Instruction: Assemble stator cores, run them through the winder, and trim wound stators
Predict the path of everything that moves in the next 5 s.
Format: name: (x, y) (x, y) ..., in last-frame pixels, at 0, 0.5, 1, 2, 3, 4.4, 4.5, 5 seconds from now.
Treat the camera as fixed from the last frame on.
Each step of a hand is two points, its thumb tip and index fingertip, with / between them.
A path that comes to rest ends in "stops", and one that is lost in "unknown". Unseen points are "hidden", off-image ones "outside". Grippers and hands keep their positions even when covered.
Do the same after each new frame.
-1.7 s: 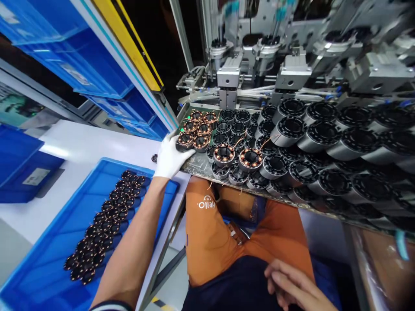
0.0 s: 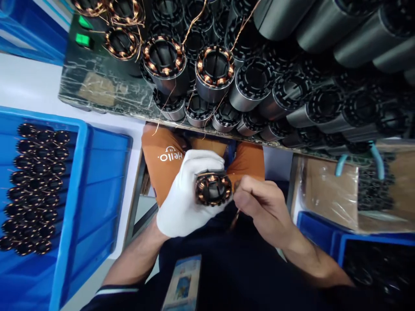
copper-wound stator: (213, 189) (215, 184) (201, 193) (203, 210) (222, 214) (232, 211) (219, 218) (124, 192)
copper-wound stator: (124, 47) (124, 47) (124, 47) (124, 47) (124, 47) (124, 47) (124, 47) (112, 20)
left hand: (236, 208)/(223, 170) (214, 176)/(223, 177) (225, 198)/(216, 173) (221, 213)/(218, 198) unknown
right hand: (231, 201)/(246, 214) (224, 226)/(253, 234) (229, 216)/(235, 212) (247, 198)/(258, 190) (239, 215)/(256, 226) (248, 252)/(251, 228) (232, 224)/(248, 226) (73, 53)/(93, 65)

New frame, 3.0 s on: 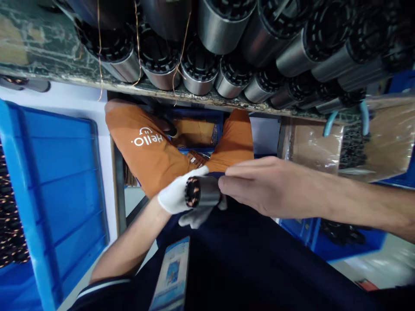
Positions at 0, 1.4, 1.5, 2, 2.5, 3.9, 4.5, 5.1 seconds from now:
copper-wound stator: (202, 192) (215, 187) (207, 195) (104, 179) hidden (4, 10) stops
copper-wound stator: outside outside outside outside outside (102, 135) (167, 153) (165, 158)
right hand: (225, 190)/(244, 199) (237, 226)/(240, 202) (220, 200)/(237, 200) outside unknown

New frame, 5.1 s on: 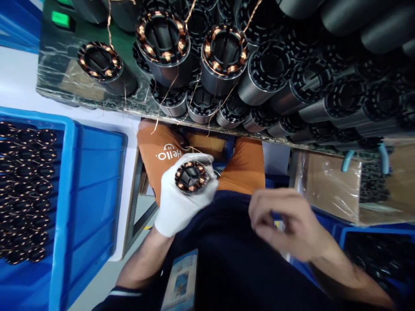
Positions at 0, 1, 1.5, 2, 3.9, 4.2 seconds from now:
copper-wound stator: (192, 178) (213, 210) (227, 218) (255, 202) hidden (65, 61)
left hand: (220, 178)/(211, 159) (224, 206)/(223, 195) (230, 212)/(236, 203) (215, 198)/(234, 236) unknown
right hand: (248, 229)/(256, 231) (246, 197)/(240, 200) (237, 207)/(239, 211) (264, 214)/(276, 221) (266, 201)/(251, 194) (214, 193)/(194, 199)

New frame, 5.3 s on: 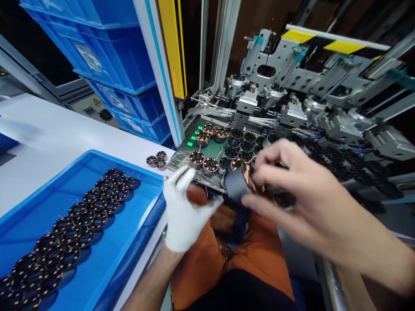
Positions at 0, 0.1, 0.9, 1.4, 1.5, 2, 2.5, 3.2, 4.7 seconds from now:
copper-wound stator: (241, 183) (248, 231) (267, 253) (240, 239) (264, 260) (261, 243) (241, 238) (264, 275) (274, 273)
left hand: (221, 200)/(197, 169) (247, 252)/(222, 190) (280, 272)/(269, 242) (263, 244)/(253, 227) (273, 272)/(272, 237) (270, 245)/(266, 238) (266, 246)/(256, 234) (278, 282)/(274, 257) (283, 307)/(280, 286)
right hand: (243, 193)/(255, 196) (252, 237)/(259, 240) (318, 291)/(312, 296) (298, 288)/(287, 294) (282, 268)/(290, 285) (291, 277)/(306, 296) (288, 294)/(299, 309) (280, 247)/(284, 253) (289, 272)/(300, 291)

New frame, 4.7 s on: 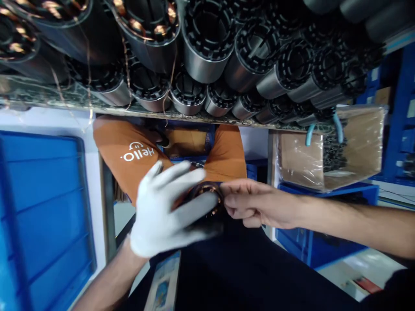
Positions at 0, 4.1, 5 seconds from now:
copper-wound stator: (207, 201) outside outside
copper-wound stator: hidden (129, 192) (158, 184)
left hand: (212, 234)/(215, 208) (186, 186)/(147, 161) (167, 176)/(174, 167)
right hand: (221, 199)/(235, 206) (211, 239)/(208, 222) (187, 244)/(205, 255)

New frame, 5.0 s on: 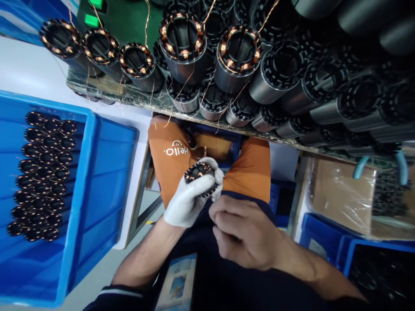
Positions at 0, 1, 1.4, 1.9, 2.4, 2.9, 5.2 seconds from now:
copper-wound stator: (201, 179) (209, 215) (213, 206) (218, 228) (242, 200) (238, 216) (149, 62)
left hand: (216, 174)/(214, 167) (231, 219)/(228, 201) (220, 202)/(225, 191) (234, 220)/(240, 215) (248, 230)/(236, 214) (249, 217)/(261, 211) outside
right hand: (218, 239)/(235, 254) (250, 193)/(255, 195) (249, 192)/(235, 189) (247, 222)/(258, 227) (262, 202)/(271, 214) (283, 258)/(272, 222) unknown

